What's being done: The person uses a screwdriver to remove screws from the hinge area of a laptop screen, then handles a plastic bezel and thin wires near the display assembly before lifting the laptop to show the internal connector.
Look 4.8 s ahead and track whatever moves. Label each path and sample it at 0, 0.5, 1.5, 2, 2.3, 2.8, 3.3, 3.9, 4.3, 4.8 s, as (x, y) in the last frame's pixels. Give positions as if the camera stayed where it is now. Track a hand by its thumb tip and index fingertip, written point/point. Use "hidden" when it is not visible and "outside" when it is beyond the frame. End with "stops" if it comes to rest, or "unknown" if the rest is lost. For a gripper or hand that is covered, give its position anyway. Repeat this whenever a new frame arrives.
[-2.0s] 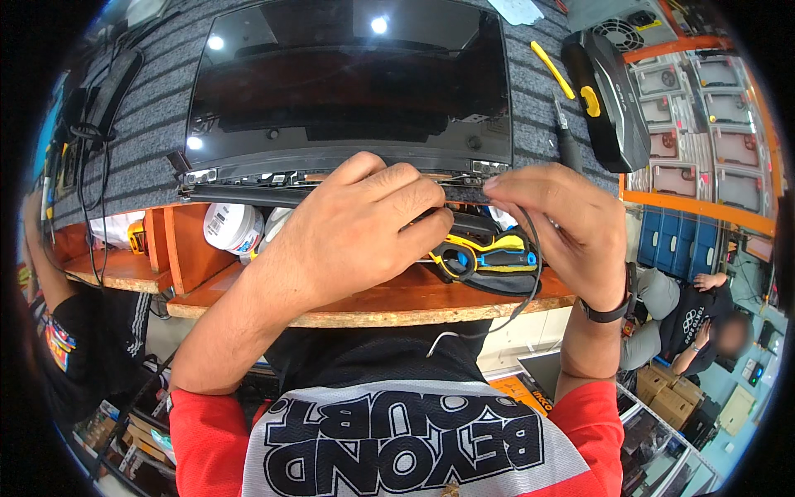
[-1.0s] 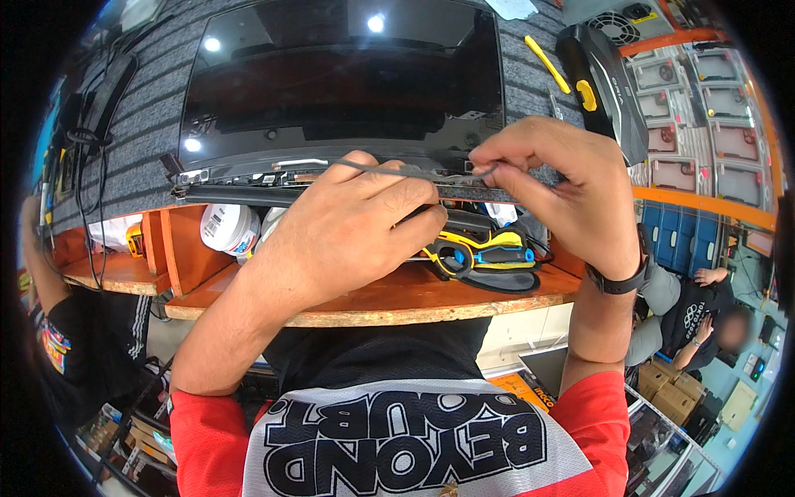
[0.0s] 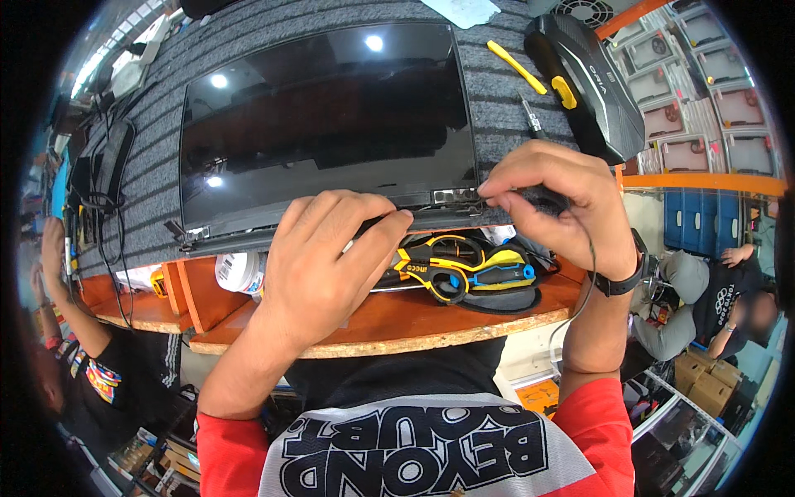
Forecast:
long black plastic hinge cover strip: (325, 231) (333, 229) (344, 231) (330, 244) (325, 256) (322, 258) (321, 254) (323, 238) (331, 233) (298, 232)
thin black antenna wire: (593, 267) (569, 287) (500, 305) (532, 310) (531, 310) (523, 306) (539, 283) (562, 295) (560, 296) (567, 226)
left hand: (387, 240)/(398, 221) (384, 238)/(394, 217) (378, 247)/(393, 226) (381, 264)/(397, 247) (386, 277)/(400, 261) (390, 282)/(403, 263) (387, 275)/(402, 259) (382, 251)/(397, 230) (379, 243)/(392, 219) (405, 252)/(407, 225)
right hand: (507, 198)/(494, 185) (499, 218)/(491, 200) (498, 234)/(483, 200) (484, 238)/(478, 210) (481, 244)/(471, 216) (472, 227)/(461, 207) (489, 229)/(486, 214) (499, 236)/(499, 217) (495, 226)/(495, 211) (513, 226)/(514, 207)

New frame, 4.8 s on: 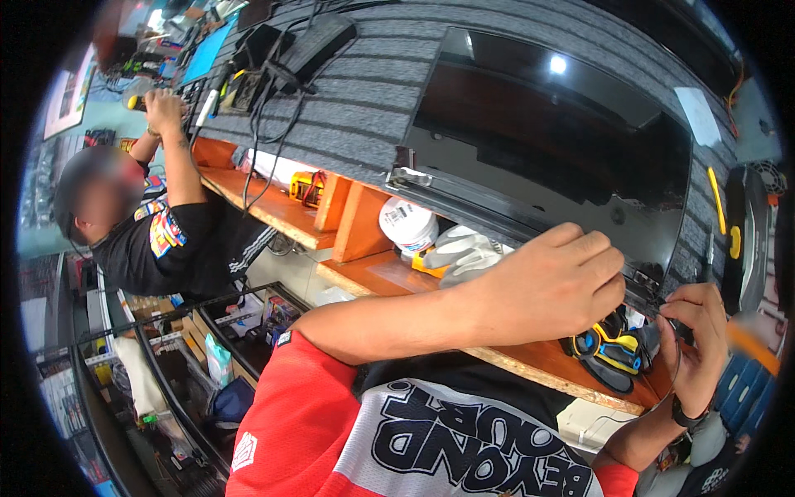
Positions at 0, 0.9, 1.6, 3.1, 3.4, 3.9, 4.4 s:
long black plastic hinge cover strip: (509, 231) (523, 229) (642, 313) (721, 180) stops
thin black antenna wire: (681, 342) hidden hidden (614, 394) stops
display cable with flat black connector: (404, 158) (404, 158) (404, 158) (420, 166) (423, 162) (427, 164) (437, 167)
left hand: (589, 302)/(604, 282) (590, 288)/(593, 278) (605, 326)/(608, 319) (401, 173)/(410, 157) (408, 169)/(412, 156) (415, 165)/(419, 153) (423, 165)/(427, 148)
right hand: (661, 324)/(673, 312) (688, 319)/(689, 302) (636, 330)/(642, 281) (703, 299)/(719, 269) stops

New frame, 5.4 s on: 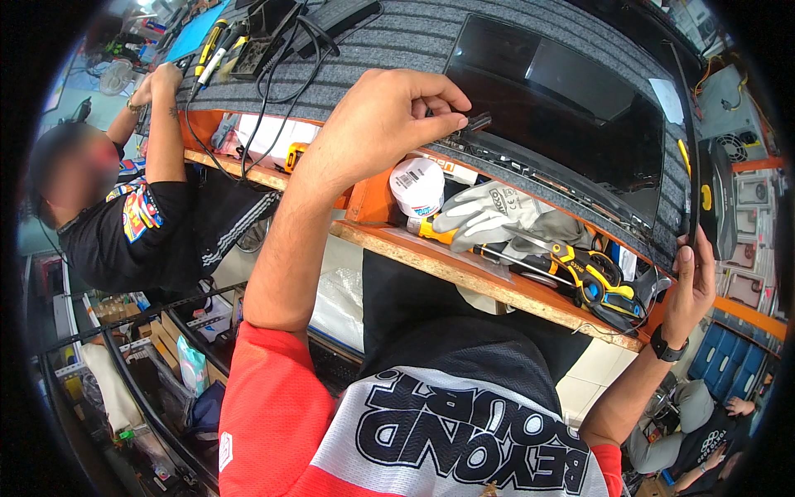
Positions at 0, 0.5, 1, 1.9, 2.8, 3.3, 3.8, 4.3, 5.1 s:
long black plastic hinge cover strip: (692, 152) (693, 151) (696, 154) (697, 152) (640, 184) (577, 182) (569, 181) (562, 174) (556, 173)
display cable with flat black connector: (478, 121) (480, 118) (464, 121) (443, 111) (448, 114) (454, 118) stops
left hand: (459, 126)/(458, 103) (464, 124)/(463, 104) (440, 136)/(440, 119) (424, 144)/(422, 127) (425, 143)/(426, 123) (438, 148)/(430, 129) (431, 147)/(428, 127) (428, 149)/(426, 126) (428, 140)/(428, 127)
right hand: (684, 251)/(695, 225) (684, 251)/(695, 225) (685, 252)/(696, 226) (685, 252)/(696, 228) (676, 266)/(682, 245) (657, 255)/(662, 235) (652, 251)/(653, 229) (641, 237)/(640, 214) (637, 237)/(635, 213)

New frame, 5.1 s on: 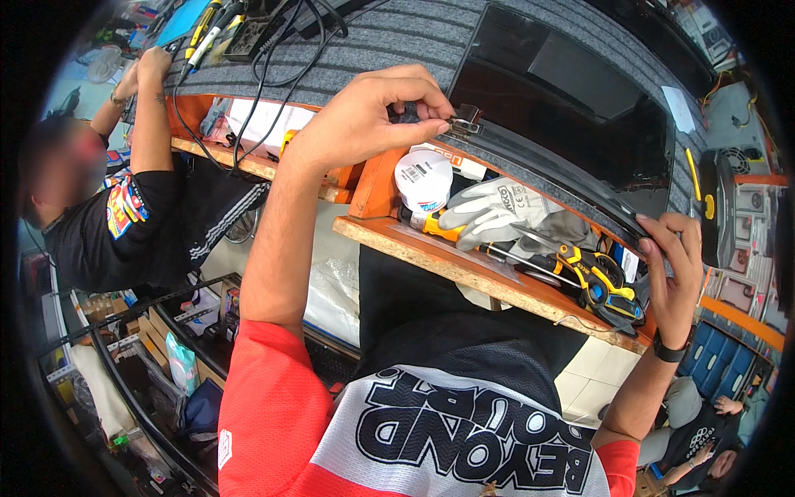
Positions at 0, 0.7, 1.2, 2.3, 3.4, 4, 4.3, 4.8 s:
long black plastic hinge cover strip: (569, 174) (566, 172) (564, 171) (573, 187) (598, 216) (602, 212) (591, 212) (595, 207)
thin black antenna wire: (627, 329) (627, 329) (627, 329) (627, 329) (627, 329) (648, 325) (667, 330) (643, 319)
left hand: (442, 133)/(441, 119) (451, 159)/(451, 118) (456, 152)/(461, 122) (561, 235)/(586, 210) (567, 213)/(590, 201) stops
right hand: (646, 243)/(646, 220) (641, 239)/(640, 217) (637, 238)/(636, 216) (622, 240)/(626, 213) (638, 295)/(642, 272) (646, 285)/(658, 266) (659, 259)/(671, 248) (641, 261)/(654, 246)

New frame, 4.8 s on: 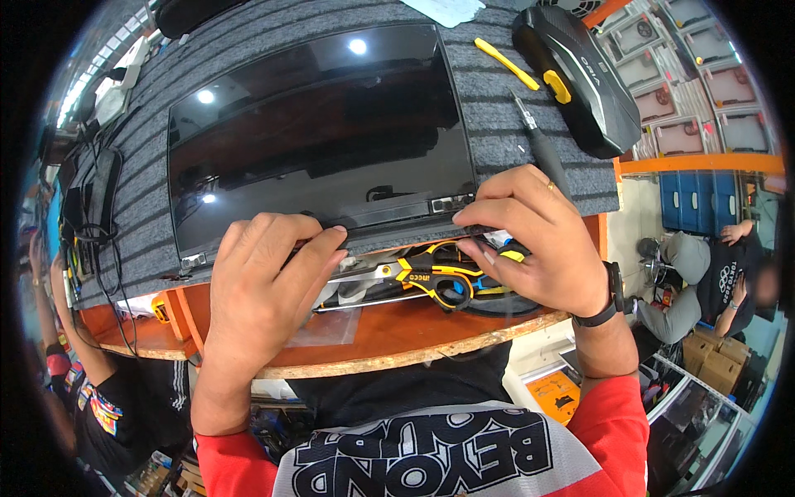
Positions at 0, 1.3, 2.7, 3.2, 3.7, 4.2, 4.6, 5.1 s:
long black plastic hinge cover strip: (348, 240) (344, 252) (343, 253) (344, 249) (345, 251) (322, 236) (281, 240) (283, 257)
thin black antenna wire: (512, 311) (541, 313) (558, 313) (551, 313) (489, 324) stops
display cable with flat black connector: hidden hidden hidden hidden hidden hidden (188, 252) (207, 265)
left hand: (331, 260)/(335, 236) (326, 274)/(332, 241) (324, 278)/(331, 242) (321, 276)/(334, 242) (323, 279)/(334, 242) (316, 262)/(331, 238) (187, 293)/(166, 276) (220, 287)/(204, 267)
right hand: (473, 240)/(471, 218) (494, 269)/(485, 242) (500, 271)/(490, 243) (495, 254)/(481, 222) (522, 227)/(497, 198) (459, 230)/(445, 216) (376, 252)/(351, 231) (305, 275)/(269, 252)

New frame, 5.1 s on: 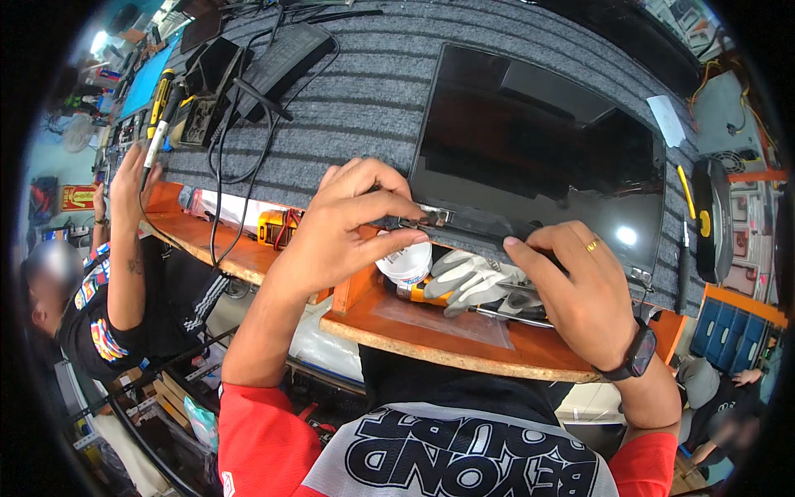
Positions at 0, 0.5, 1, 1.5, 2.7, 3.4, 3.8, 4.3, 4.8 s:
display cable with flat black connector: (422, 219) (419, 216) (460, 195) (457, 198) (426, 257) (421, 265) (422, 259) hidden hidden
left hand: (412, 245)/(410, 217) (407, 244)/(412, 218) (405, 226)/(411, 197) (408, 226)/(412, 194) (407, 268)/(412, 236) (414, 280)/(414, 248) (414, 268)/(424, 246) (398, 254)/(399, 231) (390, 233)/(383, 209)
right hand: (537, 278)/(520, 245) (531, 280)/(516, 245) (498, 241)/(472, 224) (502, 238)/(476, 220) (502, 294)/(491, 254) (498, 291)/(489, 257) (501, 295)/(490, 251) (526, 295)/(526, 250) (631, 297)/(630, 284)

